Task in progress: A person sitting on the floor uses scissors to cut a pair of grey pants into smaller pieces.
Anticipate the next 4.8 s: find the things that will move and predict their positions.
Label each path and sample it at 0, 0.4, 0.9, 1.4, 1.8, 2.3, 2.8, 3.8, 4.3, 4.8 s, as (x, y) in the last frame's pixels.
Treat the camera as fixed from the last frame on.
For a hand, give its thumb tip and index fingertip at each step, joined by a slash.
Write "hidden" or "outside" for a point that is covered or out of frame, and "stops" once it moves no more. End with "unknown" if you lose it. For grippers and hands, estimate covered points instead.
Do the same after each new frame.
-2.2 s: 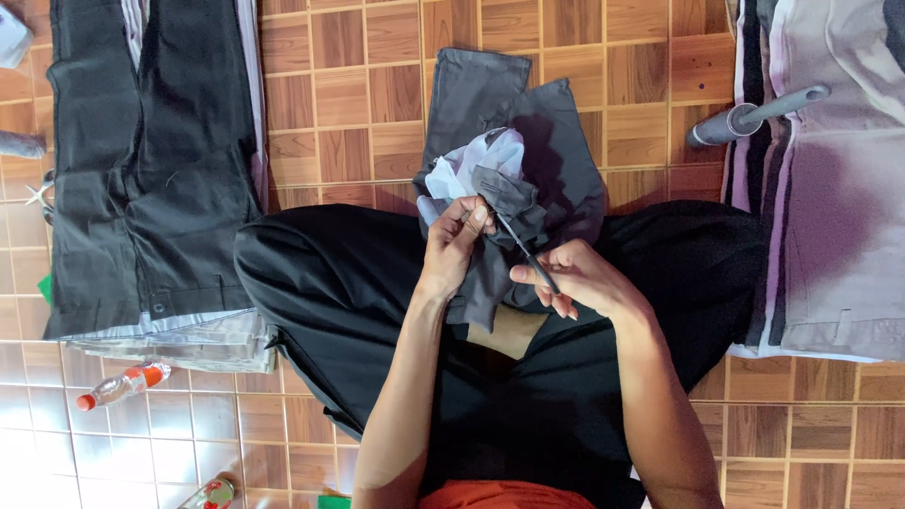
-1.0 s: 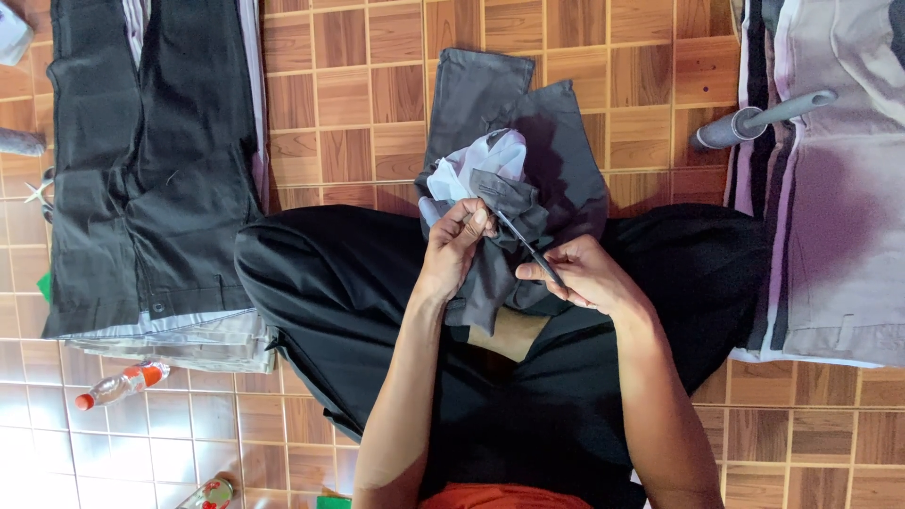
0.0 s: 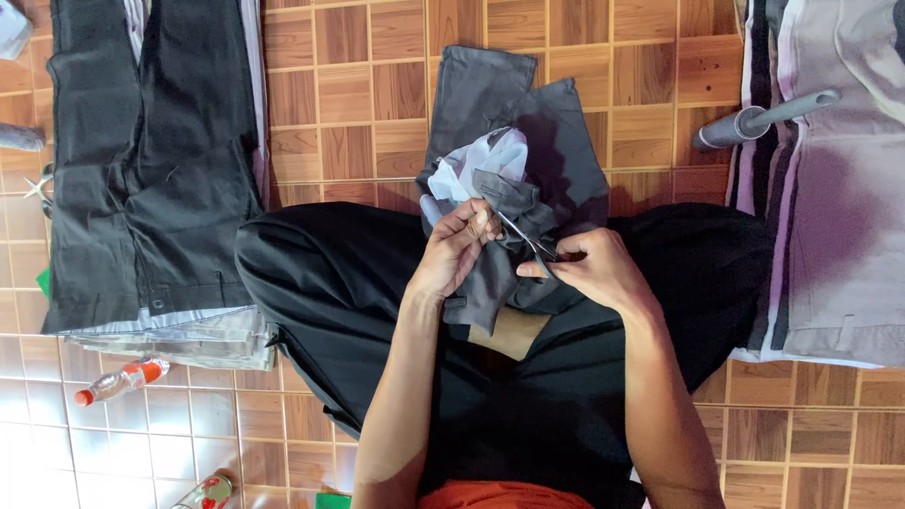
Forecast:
grey pants: (525, 197) (523, 197) (522, 197) (523, 198) (522, 198) (514, 200) (505, 191) stops
grey-handled scissors: (529, 242) (534, 241) (536, 246) (527, 240) (520, 236) (555, 158) (569, 151) (580, 147) stops
left hand: (487, 208)/(492, 217) (483, 208)/(488, 219) (487, 218)/(492, 224) (489, 223)/(489, 228) (487, 223)/(489, 226) (455, 221)/(459, 221) (321, 388)/(308, 380) (342, 490)/outside (364, 506)/(360, 507) (377, 508)/outside
right hand: (549, 272)/(571, 283) (555, 268)/(580, 277) (540, 286)/(585, 284) (527, 272)/(579, 278) (540, 263)/(568, 277) (543, 193)/(566, 201) (543, 170)/(554, 176) (556, 163)/(561, 161) (552, 161)/(558, 159) (551, 164)/(556, 167)

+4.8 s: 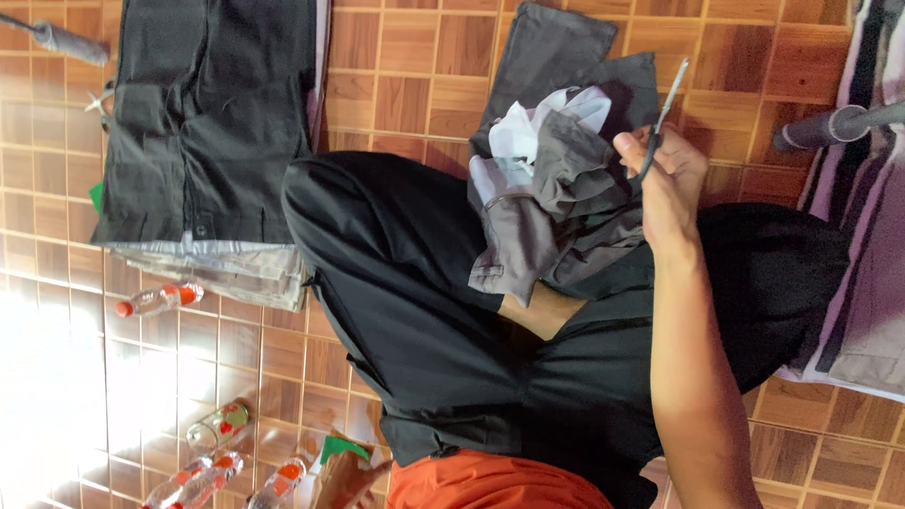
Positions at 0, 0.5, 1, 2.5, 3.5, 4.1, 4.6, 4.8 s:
grey-handled scissors: (658, 129) (627, 140) (632, 145) (628, 147) (598, 220) (610, 210) (605, 207) (601, 204)
left hand: (388, 464)/(366, 491) (294, 393)/(285, 403) (587, 194)/(583, 176) (576, 168)/(571, 166) (572, 172)/(566, 167) stops
right hand: (625, 144)/(630, 147) (585, 163)/(624, 154) (584, 167)/(616, 163) (587, 159)/(619, 158) (599, 254)/(638, 260) (599, 241)/(640, 262) (595, 238)/(638, 257) (587, 236)/(632, 253)

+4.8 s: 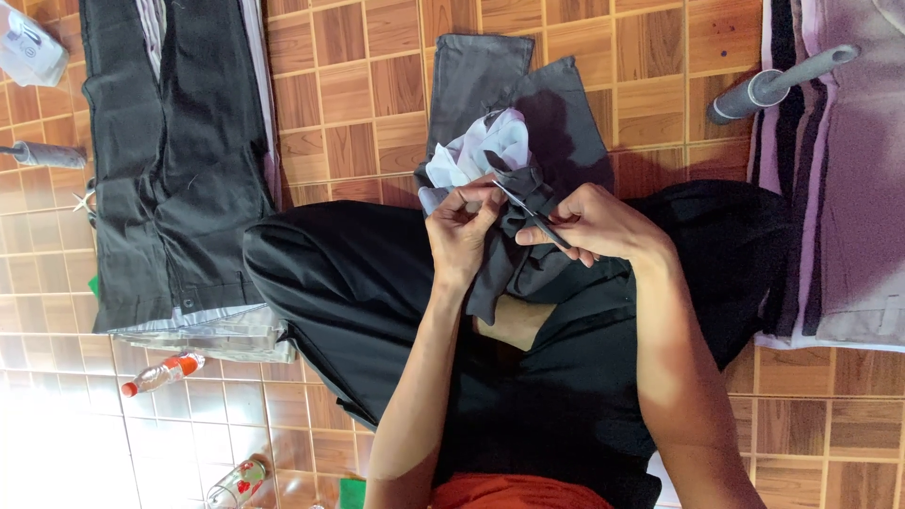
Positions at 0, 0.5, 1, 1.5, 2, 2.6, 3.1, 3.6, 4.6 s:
grey pants: (519, 181) (517, 180) (515, 180) (509, 184) (509, 184) (509, 184) (511, 188) (497, 191) (505, 191)
grey-handled scissors: (532, 213) (524, 207) (536, 208) (602, 131) (598, 128) (569, 141) (588, 156) (536, 230) (556, 166)
left hand: (502, 192)/(497, 189) (497, 190)/(491, 189) (494, 188)/(492, 187) (300, 347)/(293, 365) (380, 497)/(386, 498) (384, 502)/outside (328, 486)/(331, 465) (436, 260)/(423, 194) (453, 195)/(432, 168)
right hand: (524, 246)/(570, 254) (541, 236)/(575, 248) (532, 238)/(564, 243) (577, 149)/(588, 163) (574, 146)/(582, 161) (550, 168)/(560, 147) (549, 184)/(579, 166) (524, 264)/(533, 243) (567, 201)/(569, 149)

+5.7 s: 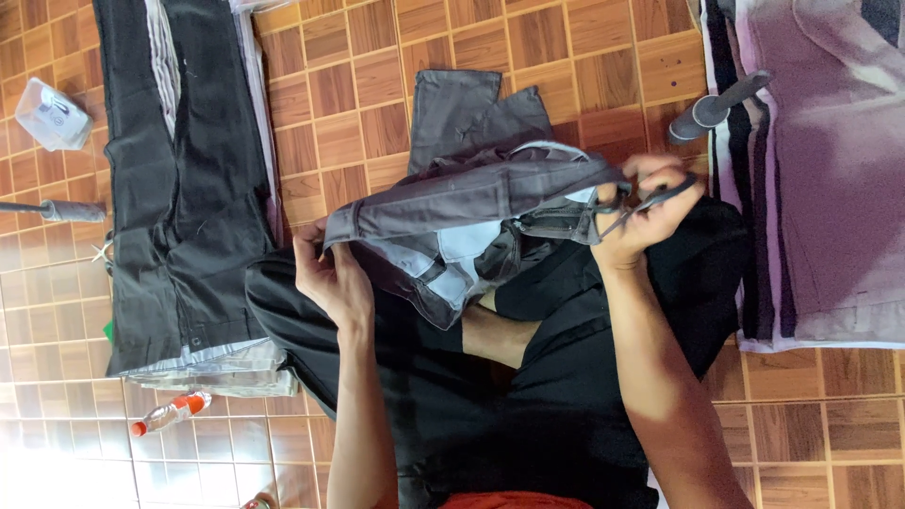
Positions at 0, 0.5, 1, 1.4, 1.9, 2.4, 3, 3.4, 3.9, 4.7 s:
grey pants: (478, 201) (452, 212) (463, 222) (492, 240) (500, 237) (493, 230) (474, 228) (468, 218) (469, 212) (481, 223)
grey-handled scissors: (636, 208) (591, 181) (619, 185) (634, 160) (615, 160) (594, 166) (613, 140) (548, 146) (580, 125) (559, 151)
left hand: (338, 227)/(334, 223) (313, 292)/(308, 291) (338, 305)/(329, 305) (511, 436)/(499, 412) (503, 254)/(481, 195) (474, 204)/(473, 180) (427, 230)/(415, 226) (415, 208)/(399, 206) (411, 218)/(405, 204) (507, 179)/(507, 165)
right hand: (602, 167)/(643, 184) (560, 168)/(596, 165) (582, 159)/(610, 174) (588, 175)/(608, 146) (558, 178)/(545, 149) (553, 187)/(572, 157) (537, 183)/(562, 141) (525, 187)/(545, 151) (533, 147)/(576, 138) (518, 164)/(553, 154)

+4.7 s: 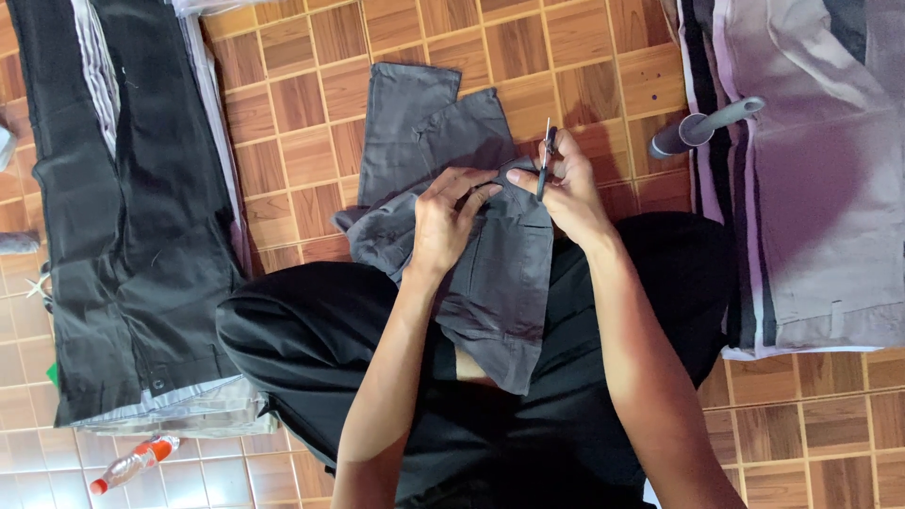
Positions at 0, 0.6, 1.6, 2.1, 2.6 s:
left hand: (497, 188)/(497, 174) (491, 191)/(490, 185) (495, 188)/(496, 182) (506, 195)/(491, 190) (481, 178)/(482, 179)

